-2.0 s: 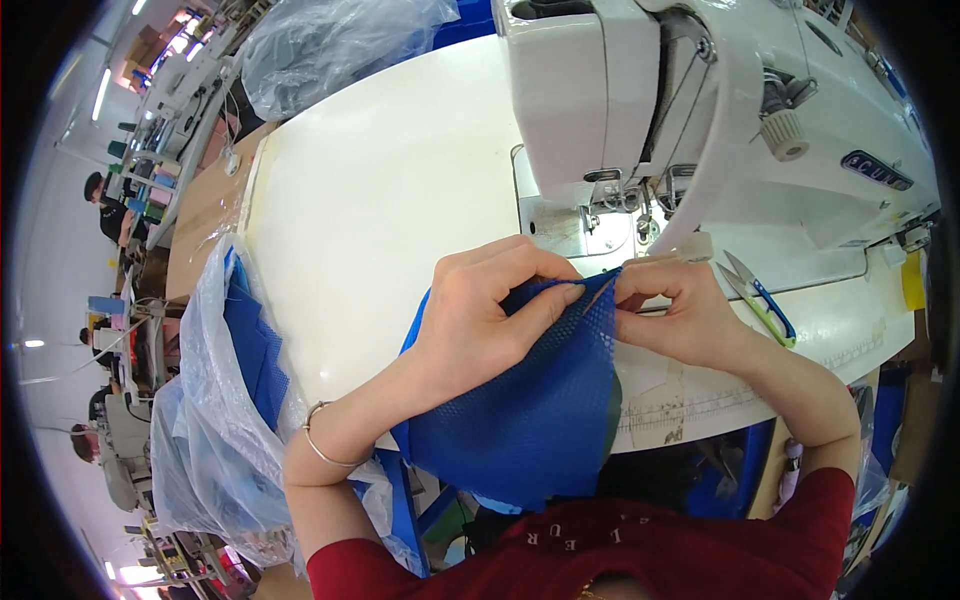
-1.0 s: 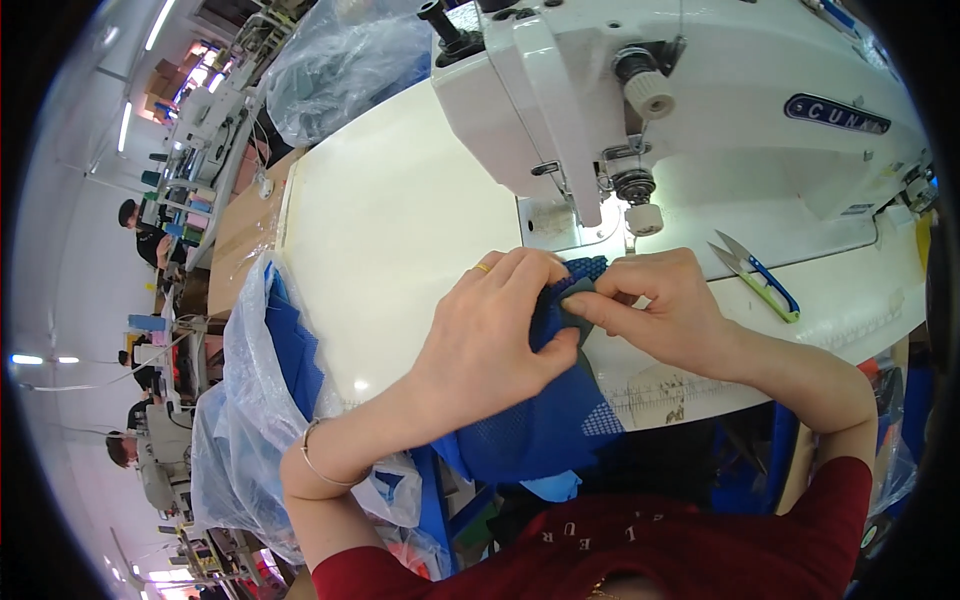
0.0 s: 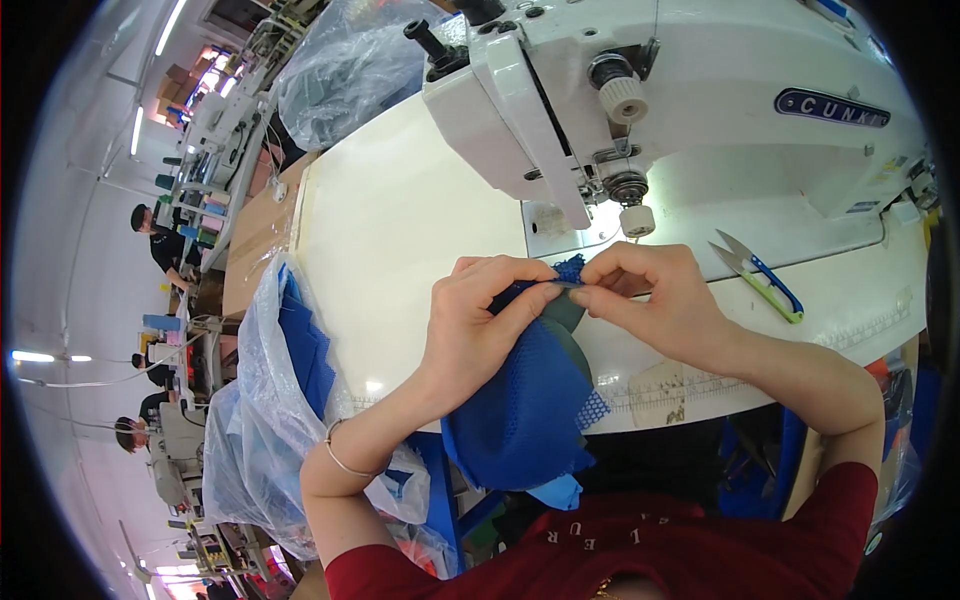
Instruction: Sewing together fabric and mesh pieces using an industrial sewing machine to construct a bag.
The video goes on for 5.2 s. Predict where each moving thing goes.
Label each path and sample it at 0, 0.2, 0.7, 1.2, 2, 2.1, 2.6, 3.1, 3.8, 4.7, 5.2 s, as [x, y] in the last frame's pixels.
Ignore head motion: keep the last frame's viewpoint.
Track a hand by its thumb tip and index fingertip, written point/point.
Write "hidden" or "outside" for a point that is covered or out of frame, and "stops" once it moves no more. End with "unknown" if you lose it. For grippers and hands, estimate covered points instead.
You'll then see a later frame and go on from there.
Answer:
blue mesh and fabric bag piece: [522, 393] [515, 398] [519, 396] [521, 394] [521, 396] [520, 396] [520, 397] [522, 396] [517, 389] [523, 354] [522, 355]
left hand: [547, 293]/[547, 281] [546, 299]/[546, 285] [541, 291]/[540, 270] [544, 293]/[538, 281] [552, 294]/[543, 291] [552, 294]/[543, 291] [552, 295]/[545, 294] [554, 298]/[546, 292] [554, 294]/[550, 277] [565, 238]/[560, 232] [562, 238]/[557, 233]
right hand: [577, 300]/[591, 299] [580, 300]/[592, 304] [583, 295]/[596, 299] [585, 285]/[582, 281] [581, 306]/[577, 286] [580, 309]/[574, 287] [582, 309]/[569, 279] [581, 309]/[569, 275] [586, 296]/[580, 292] [594, 306]/[582, 267] [591, 336]/[558, 302]

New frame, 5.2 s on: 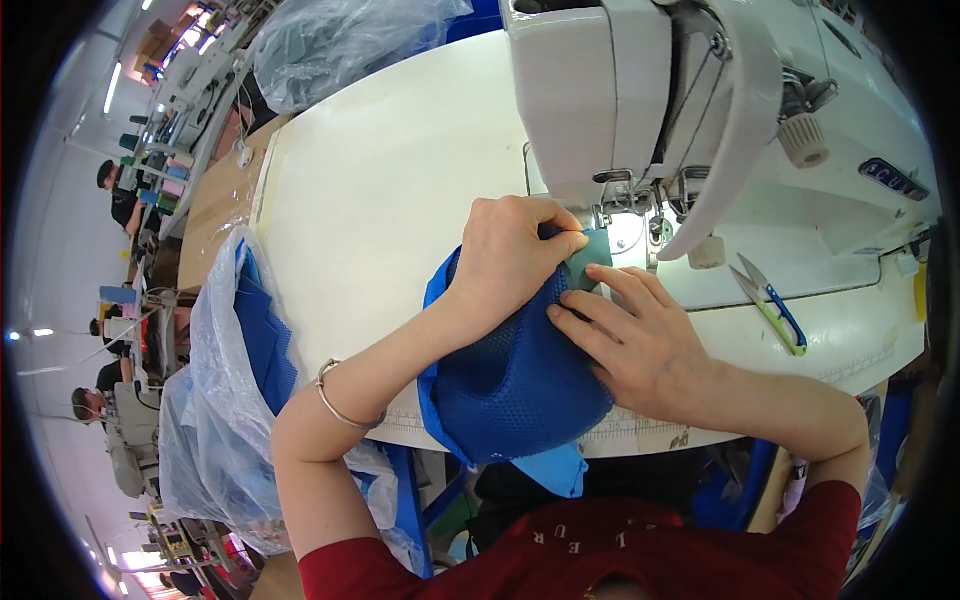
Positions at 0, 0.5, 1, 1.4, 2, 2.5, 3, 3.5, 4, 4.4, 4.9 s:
blue mesh and fabric bag piece: [518, 367] [522, 356] [519, 350] [514, 350] [518, 345] [518, 333] [515, 317] [524, 311] [521, 312] [500, 325] [476, 341]
left hand: [571, 240]/[564, 233] [581, 222]/[574, 215] [578, 219]/[562, 218] [583, 216]/[568, 214] [585, 253]/[570, 208] [586, 249]/[574, 212] [581, 239]/[574, 208] [569, 238]/[564, 204] [564, 226]/[561, 198] [510, 215]/[531, 193] [454, 261]/[455, 226]
right hand: [595, 352]/[565, 313] [608, 342]/[573, 297] [606, 353]/[569, 298] [618, 361]/[570, 296] [601, 362]/[575, 296] [615, 290]/[606, 246] [628, 289]/[603, 247] [619, 291]/[604, 247] [614, 290]/[602, 245] [619, 283]/[608, 249] [628, 269]/[612, 241]

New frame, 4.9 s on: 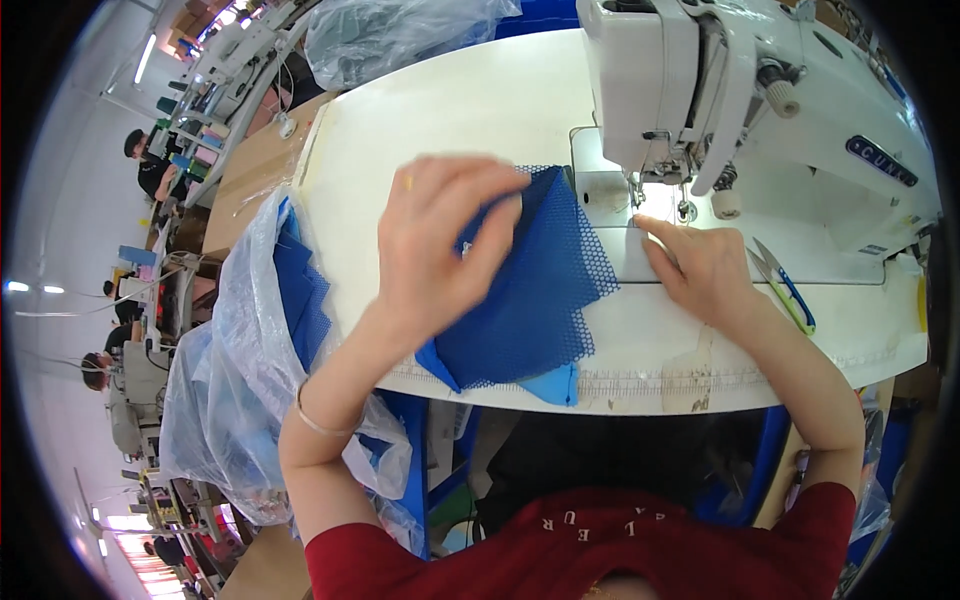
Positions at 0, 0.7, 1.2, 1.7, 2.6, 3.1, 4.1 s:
blue mesh and fabric bag piece: [522, 285] [483, 252] [472, 241] [478, 239] [514, 240] [526, 220] [537, 293]
left hand: [507, 212]/[513, 179] [501, 338]/[500, 318] [500, 302]/[491, 290] [518, 339]/[503, 305] [575, 311]/[581, 309] [575, 282]/[571, 267] [590, 296]/[587, 275]
right hand: [653, 246]/[639, 220] [648, 237]/[637, 217] [635, 264]/[622, 249] [585, 242]/[600, 262] [454, 412]/[424, 372] [663, 282]/[651, 297] [611, 295]/[623, 308]

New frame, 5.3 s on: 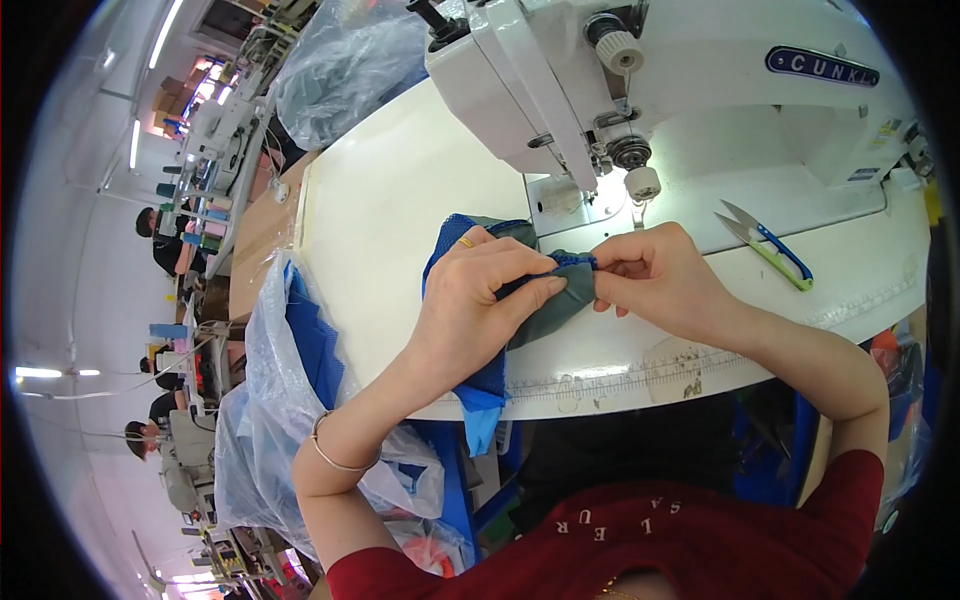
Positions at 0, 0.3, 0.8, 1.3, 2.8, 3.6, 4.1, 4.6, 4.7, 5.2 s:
blue mesh and fabric bag piece: [507, 307] [504, 309] [504, 319] [499, 319] [482, 299] [477, 301] [486, 307] [487, 310] [489, 309] [498, 304]
left hand: [550, 288]/[547, 273] [546, 292]/[542, 279] [553, 301]/[556, 285] [549, 297]/[541, 288] [521, 278]/[519, 266] [539, 293]/[538, 281] [538, 277]/[541, 270] [547, 260]/[546, 246] [550, 259]/[545, 246] [565, 240]/[557, 233]
right hand: [594, 284]/[581, 285] [590, 279]/[576, 287] [587, 282]/[573, 293] [577, 311]/[573, 296] [589, 287]/[577, 274] [588, 299]/[599, 286] [590, 292]/[605, 272] [585, 277]/[597, 283] [584, 272]/[597, 282] [606, 264]/[620, 265]

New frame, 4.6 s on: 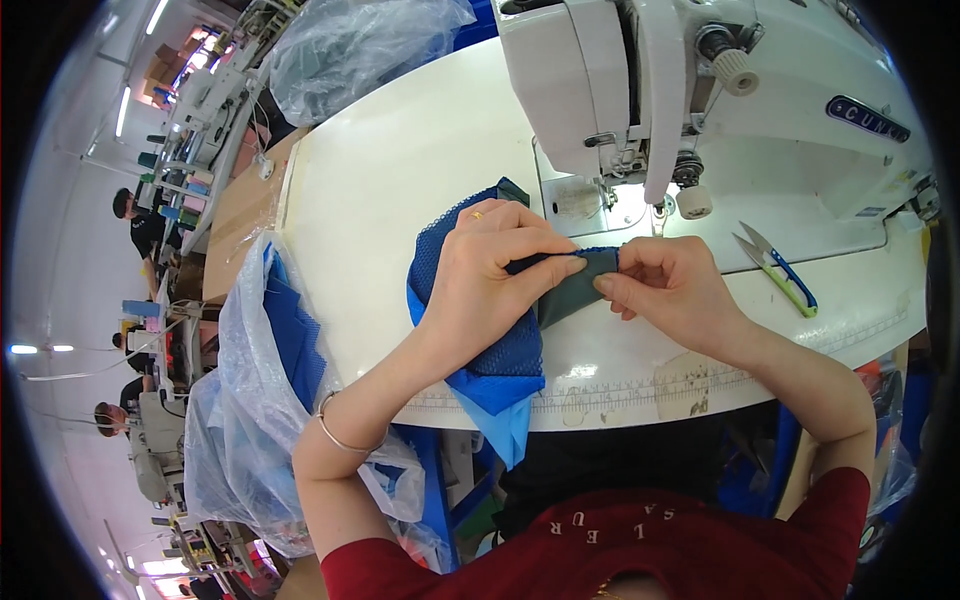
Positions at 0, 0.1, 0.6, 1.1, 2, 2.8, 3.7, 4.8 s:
blue mesh and fabric bag piece: [495, 315] [496, 313] [503, 308] [504, 297] [518, 274] [515, 259] [521, 257] [479, 291]
left hand: [564, 266]/[564, 251] [566, 265]/[562, 251] [580, 246]/[571, 237] [579, 237]/[570, 233] [589, 208]/[583, 202] [590, 195]/[568, 191] [574, 187]/[568, 169] [521, 218]/[508, 218]
right hand: [601, 287]/[611, 294] [600, 281]/[611, 292] [620, 274]/[633, 276] [617, 285]/[614, 256] [630, 260]/[625, 226] [634, 255]/[622, 221] [633, 257]/[627, 229] [634, 253]/[624, 230]

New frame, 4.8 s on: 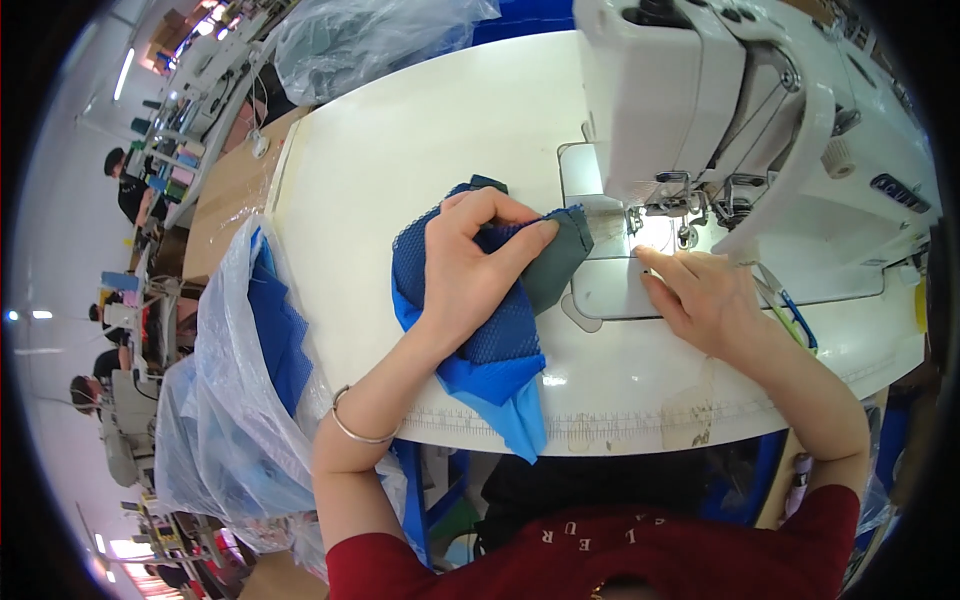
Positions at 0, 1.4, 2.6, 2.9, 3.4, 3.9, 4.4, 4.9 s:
blue mesh and fabric bag piece: [492, 307] [546, 349] [564, 382] [559, 381] [558, 358] [559, 360] [510, 313] [442, 286]
left hand: [545, 235]/[530, 233] [513, 244]/[540, 241] [516, 351]/[555, 277] [512, 352]/[576, 269] [522, 306]/[564, 219] [539, 288]/[569, 223] [451, 234]/[470, 167] [307, 244]/[326, 218]
right hand: [649, 281]/[642, 257] [607, 231]/[601, 252] [582, 269]/[584, 270] [582, 271]/[582, 269] [593, 238]/[593, 245] [590, 241]/[591, 251] [582, 244]/[581, 239] [572, 275]/[567, 276]

